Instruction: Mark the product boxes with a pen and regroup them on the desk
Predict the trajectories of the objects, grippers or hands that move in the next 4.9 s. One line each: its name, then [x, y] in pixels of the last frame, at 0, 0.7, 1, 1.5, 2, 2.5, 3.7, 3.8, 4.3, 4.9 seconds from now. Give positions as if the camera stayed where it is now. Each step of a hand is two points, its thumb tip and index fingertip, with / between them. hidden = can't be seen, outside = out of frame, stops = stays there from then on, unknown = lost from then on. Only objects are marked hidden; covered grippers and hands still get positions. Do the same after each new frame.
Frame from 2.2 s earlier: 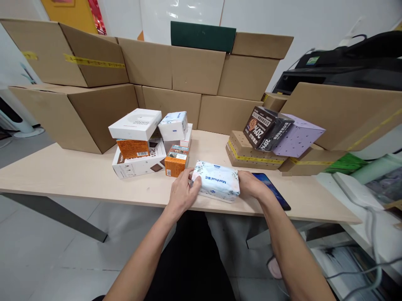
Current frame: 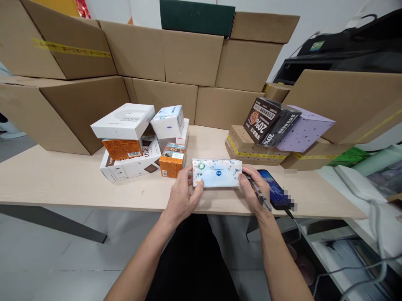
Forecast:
white and blue tissue pack: [217, 173] [218, 179] [219, 181] [219, 180] [213, 181] [213, 180] [218, 180] [217, 180] [221, 181] [225, 191]
black marker pen: [258, 192] [267, 193] [272, 189] [262, 155] [243, 159] [240, 159] [243, 175] [244, 178] stops
smartphone with charging cable: [274, 190] [274, 190] [274, 190] [274, 190] [274, 190] [274, 190] [274, 190] [274, 190] [269, 186] [282, 199]
left hand: [201, 182]/[195, 168] [198, 189]/[194, 163] [205, 190]/[207, 172] [210, 193]/[213, 178] [211, 194]/[213, 181] [211, 193]/[213, 181] [208, 189]/[211, 176] [208, 189]/[211, 176] [209, 189]/[211, 176] [201, 195]/[200, 181]
right hand: [241, 175]/[238, 169] [252, 173]/[244, 170] [273, 174]/[256, 171] [237, 154]/[233, 154] [223, 160]/[224, 168] [221, 161]/[222, 169] [242, 179]/[247, 185] [246, 177]/[252, 183] [264, 192]/[278, 183] [267, 206]/[301, 191]

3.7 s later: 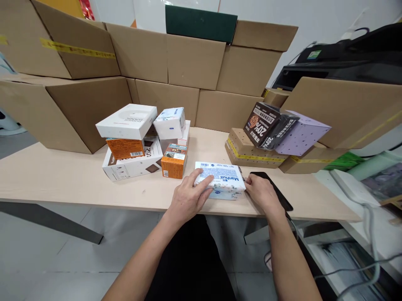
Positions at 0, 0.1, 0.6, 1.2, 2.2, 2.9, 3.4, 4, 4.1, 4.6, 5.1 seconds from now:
white and blue tissue pack: [220, 180] [220, 180] [224, 181] [228, 190] [228, 190] [228, 190] [226, 186] [221, 165] [212, 147] [200, 140] [200, 140]
smartphone with charging cable: [276, 191] [276, 191] [271, 189] [300, 212] [250, 221] [258, 214] [286, 196] [283, 190] [284, 190] [280, 191] [280, 191]
left hand: [209, 190]/[212, 177] [209, 190]/[212, 177] [209, 190]/[212, 177] [202, 195]/[202, 181] [224, 211]/[214, 220] [217, 210]/[212, 212] [206, 193]/[210, 170] [212, 174]/[211, 159] [212, 156]/[205, 148] [226, 156]/[219, 144] [222, 187]/[223, 185]
right hand: [242, 180]/[247, 187] [245, 179]/[252, 185] [263, 194]/[276, 185] [266, 207]/[299, 192] [224, 212]/[256, 203] [226, 208]/[262, 199] [272, 200]/[296, 187] [272, 190]/[285, 180] [271, 191]/[281, 180] [281, 165]/[299, 153] [263, 123]/[277, 110]

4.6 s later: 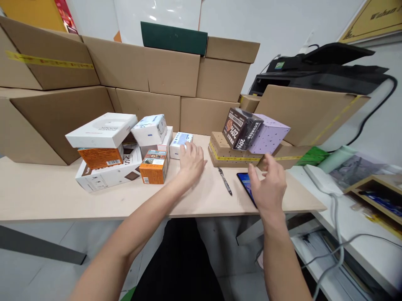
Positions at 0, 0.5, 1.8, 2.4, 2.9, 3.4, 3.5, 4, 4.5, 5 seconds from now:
black marker pen: [225, 181] [225, 181] [225, 181] [225, 181] [225, 181] [225, 181] [225, 181] [225, 181] [227, 185] [229, 189]
dark brown 20% snack box: [242, 130] [235, 127] [196, 182] [196, 181] [199, 181] [203, 179] [203, 181] [199, 195] [196, 181] [197, 179]
left hand: [204, 160]/[198, 148] [201, 190]/[202, 187] [177, 185]/[172, 171] [177, 185]/[173, 170] [178, 188]/[169, 168] [179, 192]/[173, 174] [176, 194]/[173, 174] [169, 194]/[173, 186] [176, 193]/[168, 170] [178, 195]/[168, 173]
right hand: [249, 165]/[264, 153] [233, 127]/[244, 116] [220, 188]/[221, 177] [216, 186]/[219, 175] [217, 189]/[222, 174] [228, 192]/[224, 181] [237, 191]/[225, 183] [234, 203]/[224, 200] [217, 190]/[220, 184] [230, 181]/[232, 176]

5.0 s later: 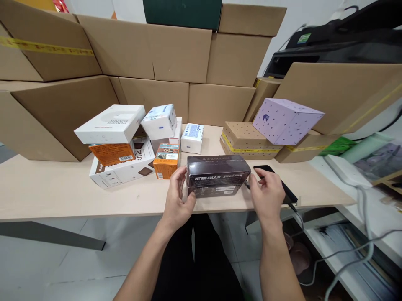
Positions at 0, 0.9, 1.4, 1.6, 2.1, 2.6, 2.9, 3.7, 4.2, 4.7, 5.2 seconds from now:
black marker pen: [247, 184] [295, 158] [267, 154] [268, 154] [278, 153] [245, 189] [246, 187] [244, 180] stops
smartphone with charging cable: [278, 184] [278, 184] [278, 184] [278, 184] [278, 184] [278, 184] [278, 184] [287, 189] hidden hidden [258, 233]
dark brown 20% snack box: [217, 175] [216, 176] [215, 176] [214, 176] [215, 177] [217, 176] [218, 176] [221, 187] stops
left hand: [195, 192]/[185, 168] [198, 190]/[187, 165] [198, 190]/[188, 165] [198, 190]/[187, 165] [198, 190]/[187, 165] [197, 190]/[188, 165] [199, 189]/[188, 165] [188, 203]/[177, 193] [255, 235]/[239, 205] [236, 221]/[219, 210] [233, 218]/[216, 208]
right hand: [250, 175]/[252, 170] [269, 155]/[267, 155] [243, 157]/[242, 160] [242, 157]/[240, 162] [256, 153]/[253, 158] [242, 181]/[245, 186] [240, 177]/[245, 183] [271, 191]/[290, 180] [235, 225]/[281, 210] [227, 221]/[266, 211] [222, 221]/[263, 208]

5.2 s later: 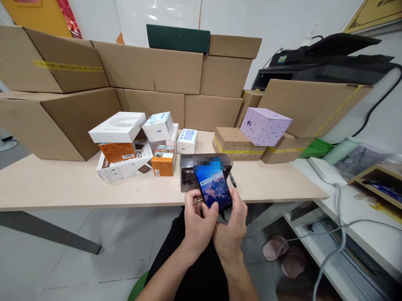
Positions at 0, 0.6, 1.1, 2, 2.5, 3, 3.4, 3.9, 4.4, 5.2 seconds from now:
smartphone with charging cable: [214, 186] [260, 178] [258, 177] [262, 179] stops
dark brown 20% snack box: [198, 170] [198, 170] [204, 170] [184, 154] [181, 149] stops
lilac patterned box: [265, 127] [265, 127] [265, 127] [265, 127] [265, 126] [263, 129] [211, 180] [213, 175] [222, 185] [222, 183]
left hand: [216, 202]/[203, 195] [186, 188]/[176, 176] [189, 184]/[179, 165] [190, 181]/[191, 175] [191, 178]/[189, 169] [190, 179]/[191, 175] [176, 179]/[182, 171] [184, 187]/[188, 174] [190, 198]/[192, 180] [195, 189]/[197, 182]
right hand: [207, 204]/[236, 189] [252, 187]/[276, 175] [255, 181]/[263, 176] [191, 160]/[186, 156] [256, 132]/[299, 118] [260, 142]/[295, 123] [227, 192]/[237, 160] [227, 190]/[233, 162] [237, 203]/[245, 177] [251, 195]/[241, 186]

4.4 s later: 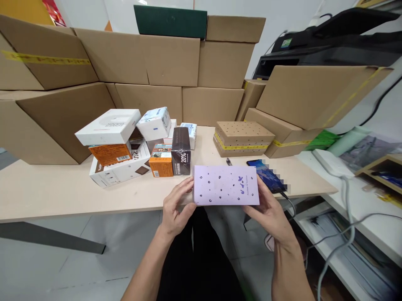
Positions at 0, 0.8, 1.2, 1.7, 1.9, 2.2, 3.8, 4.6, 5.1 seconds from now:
black marker pen: [229, 162] hidden hidden hidden hidden hidden [272, 149] hidden hidden
lilac patterned box: [226, 185] [226, 182] [222, 180] [223, 182] [222, 181] [222, 181] [224, 181] [224, 176] [223, 175]
left hand: [193, 202]/[194, 183] [197, 192]/[199, 183] [197, 195]/[196, 179] [200, 198]/[195, 187] [204, 197]/[193, 179] [207, 198]/[194, 172] [212, 200]/[200, 169] [212, 193]/[198, 168] [210, 191]/[197, 169]
right hand: [244, 205]/[251, 175] [258, 195]/[246, 185] [245, 193]/[244, 184] [251, 187]/[249, 180] [242, 177]/[241, 174] [239, 173]/[241, 175] [245, 148]/[248, 152] [239, 172]/[239, 174] [260, 181]/[278, 169]

